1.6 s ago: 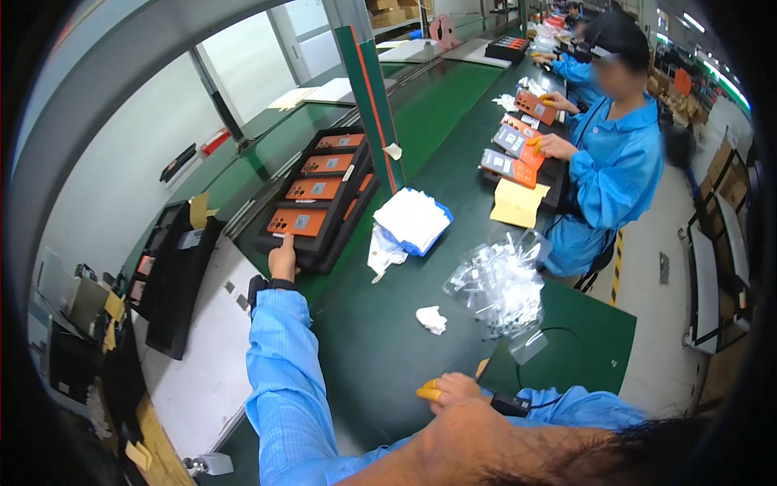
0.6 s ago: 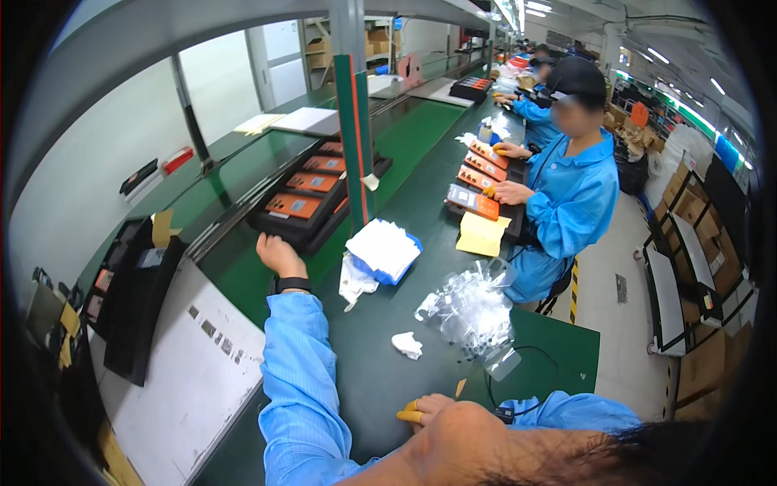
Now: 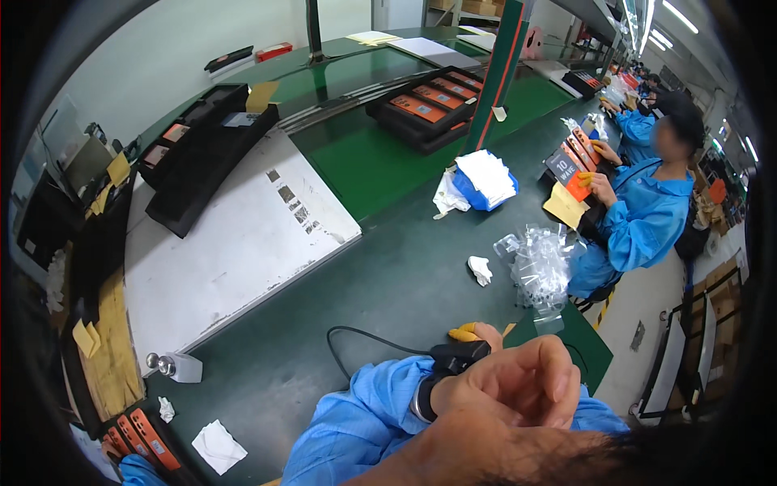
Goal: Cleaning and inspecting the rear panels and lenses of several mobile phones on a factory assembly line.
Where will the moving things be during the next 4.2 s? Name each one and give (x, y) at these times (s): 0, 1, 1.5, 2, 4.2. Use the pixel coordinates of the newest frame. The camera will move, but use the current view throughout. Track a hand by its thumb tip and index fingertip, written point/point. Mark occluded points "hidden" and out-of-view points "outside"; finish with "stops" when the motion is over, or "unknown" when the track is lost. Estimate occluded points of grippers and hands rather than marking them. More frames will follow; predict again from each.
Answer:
left hand: (516, 436)/(557, 390) (515, 444)/(589, 386) (516, 429)/(548, 407) (527, 459)/(530, 433) (433, 447)/(462, 415)
right hand: (457, 344)/(455, 329) (453, 349)/(451, 335) (445, 354)/(448, 341) (447, 341)/(442, 330) (462, 345)/(456, 332)

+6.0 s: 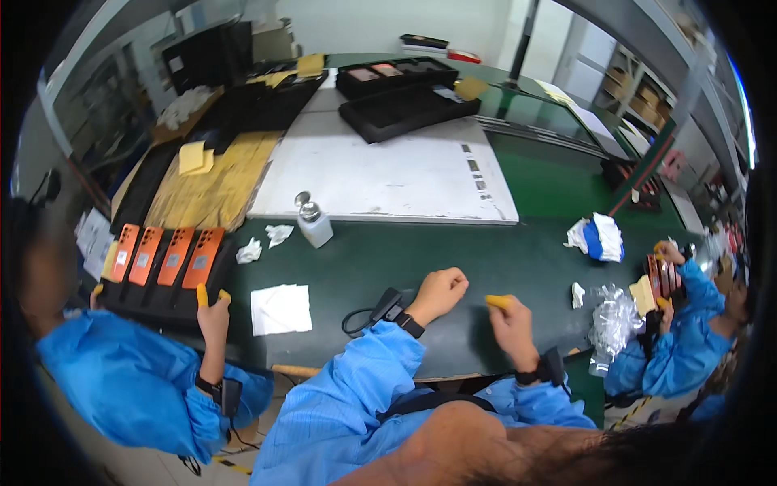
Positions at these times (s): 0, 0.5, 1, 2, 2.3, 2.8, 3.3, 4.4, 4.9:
black tray of orange phones: (164, 277) (164, 277) (164, 277) (436, 206) (445, 205) (451, 201) (457, 194) (463, 195) (463, 198)
left hand: (467, 283)/(464, 286) (446, 272)/(444, 278) (442, 268)/(440, 272) (444, 269)/(441, 273) (445, 271)/(444, 274) (450, 271)/(448, 276) (450, 271)/(449, 276) (442, 262)/(441, 256) (425, 236)/(421, 222)
right hand: (501, 309)/(497, 300) (448, 295)/(448, 291) (449, 289)/(448, 286) (495, 246)/(483, 255) (500, 241)/(486, 257) (507, 232)/(496, 244) (495, 233)/(501, 238) (500, 237)/(509, 235) (496, 236)/(504, 231)

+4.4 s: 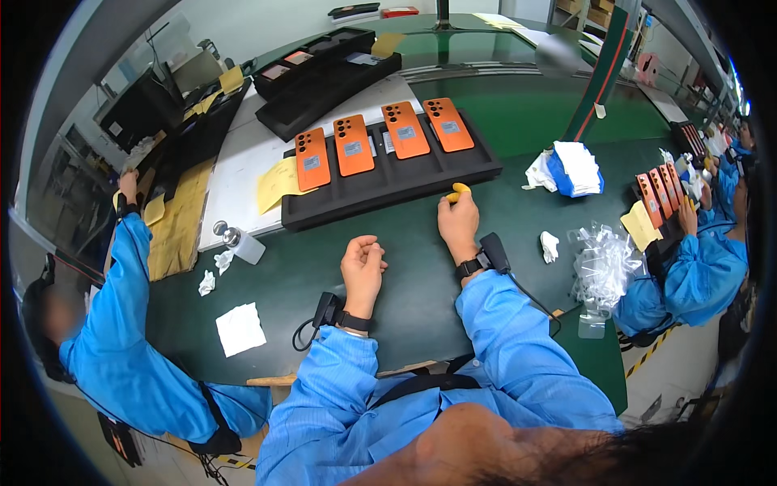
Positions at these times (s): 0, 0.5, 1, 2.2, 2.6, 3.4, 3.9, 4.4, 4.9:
black tray of orange phones: (386, 164) (398, 166) (400, 155) (402, 164) (405, 166) (408, 165) (416, 155) (404, 167) (398, 177)
yellow paper note: (277, 185) (277, 185) (277, 185) (277, 185) (299, 176) (310, 115) (437, 173) (529, 159) (541, 160)
left hand: (376, 243)/(376, 237) (350, 222)/(342, 209) (362, 192)/(355, 182) (307, 191)/(291, 183) (294, 190)/(277, 183) (284, 153)/(284, 146) (393, 156)/(405, 155) (425, 204)/(420, 190) (404, 210)/(402, 198)
right hand: (443, 197)/(454, 191) (438, 197)/(448, 188) (429, 199)/(436, 196) (430, 196)/(441, 183) (429, 196)/(434, 187) (430, 194)/(432, 192) (451, 182)/(442, 189) (522, 174)/(524, 173) (538, 178)/(544, 172)

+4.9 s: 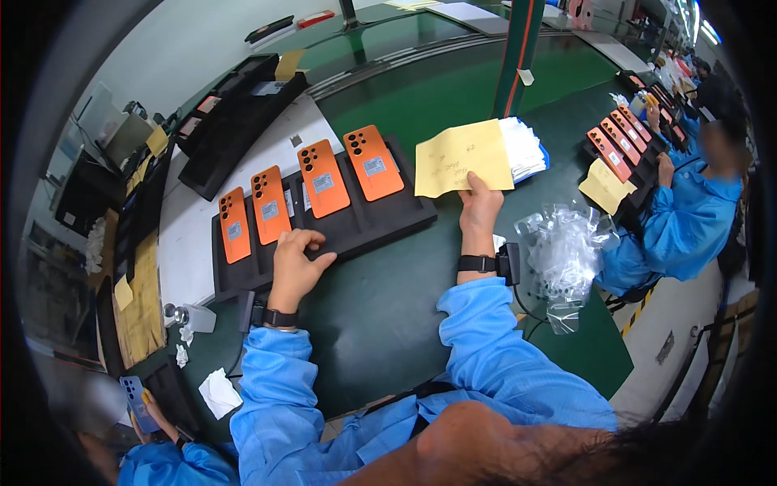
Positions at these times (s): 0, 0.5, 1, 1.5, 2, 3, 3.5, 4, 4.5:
yellow paper note: (463, 158) (400, 213) (363, 155) (445, 149) (435, 153) (425, 167) (427, 161) (427, 150) (461, 61)
left hand: (327, 249)/(321, 238) (377, 203)/(381, 203) (351, 181)/(352, 169) (377, 179)/(358, 168) (371, 160)/(369, 166) (358, 175)/(353, 158) (329, 240)/(312, 232) (354, 243)/(337, 232) (357, 240)/(342, 230)
right hand: (468, 173)/(476, 162) (427, 203)/(415, 186) (421, 187)/(419, 169) (465, 172)/(463, 171) (459, 173)/(460, 171) (435, 177)/(448, 163) (412, 177)/(425, 171) (412, 180)/(425, 172) (462, 162)/(473, 159)

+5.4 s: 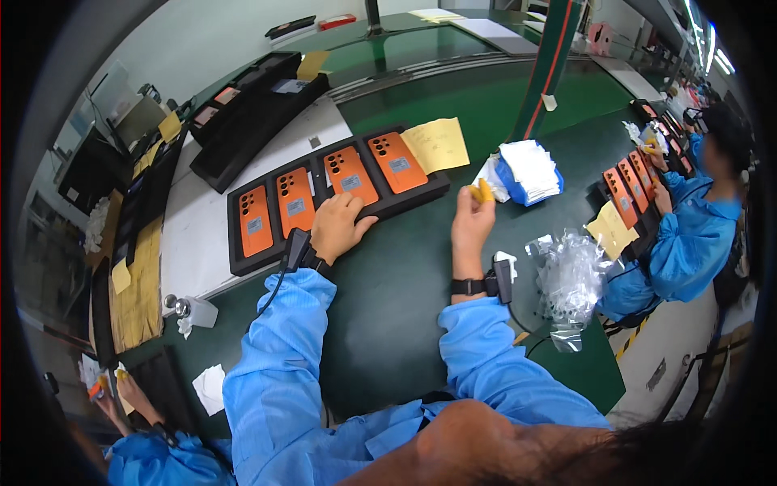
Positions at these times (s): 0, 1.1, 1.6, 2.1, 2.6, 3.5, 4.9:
black tray of orange phones: (334, 194) (388, 122) (404, 117) (418, 105) (439, 109) stops
black foam tray: (257, 130) (257, 130) (257, 130) (257, 130) (257, 130) (265, 137) (396, 305)
left hand: (373, 219)/(359, 208) (422, 139)/(413, 129) (372, 148)/(360, 134) (418, 144)/(417, 125) (390, 160)/(393, 145) (244, 181)/(244, 189) (338, 353)/(323, 323)
right hand: (462, 188)/(475, 180) (378, 233)/(390, 210) (376, 238)/(381, 226) (380, 240)/(388, 212) (379, 236)/(375, 222) (376, 238)/(371, 226) (498, 302)/(471, 267)

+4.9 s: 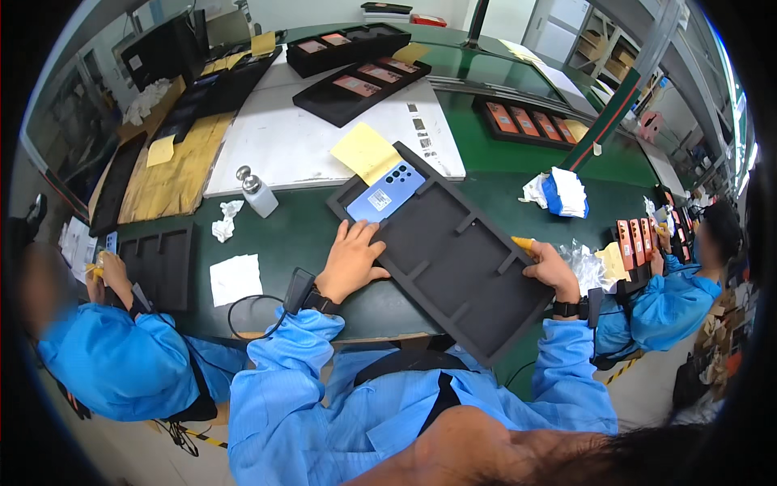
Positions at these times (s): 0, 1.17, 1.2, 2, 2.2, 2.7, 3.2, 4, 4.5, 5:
black foam tray: (443, 253) (392, 251) (392, 251) (407, 257) stops
light blue phone: (385, 194) (385, 194) (385, 194) (337, 273) (337, 273) (322, 249) (323, 251) (330, 252) (367, 233) (378, 234)
left hand: (384, 276)/(383, 244) (399, 309)/(381, 299) (398, 311)/(382, 301) (336, 277)/(320, 252) (319, 270)/(306, 251) (308, 252)/(297, 223) (324, 298)/(322, 278) (327, 311)/(315, 273) (315, 306)/(306, 283) (334, 308)/(336, 294)
right hand: (524, 272)/(511, 240) (430, 256)/(428, 237) (433, 260)/(430, 241) (443, 277)/(435, 259) (442, 278)/(435, 261) (444, 274)/(441, 262) (449, 277)/(446, 269) (349, 271)/(358, 246) (374, 248)/(364, 233) (385, 251)/(368, 239)

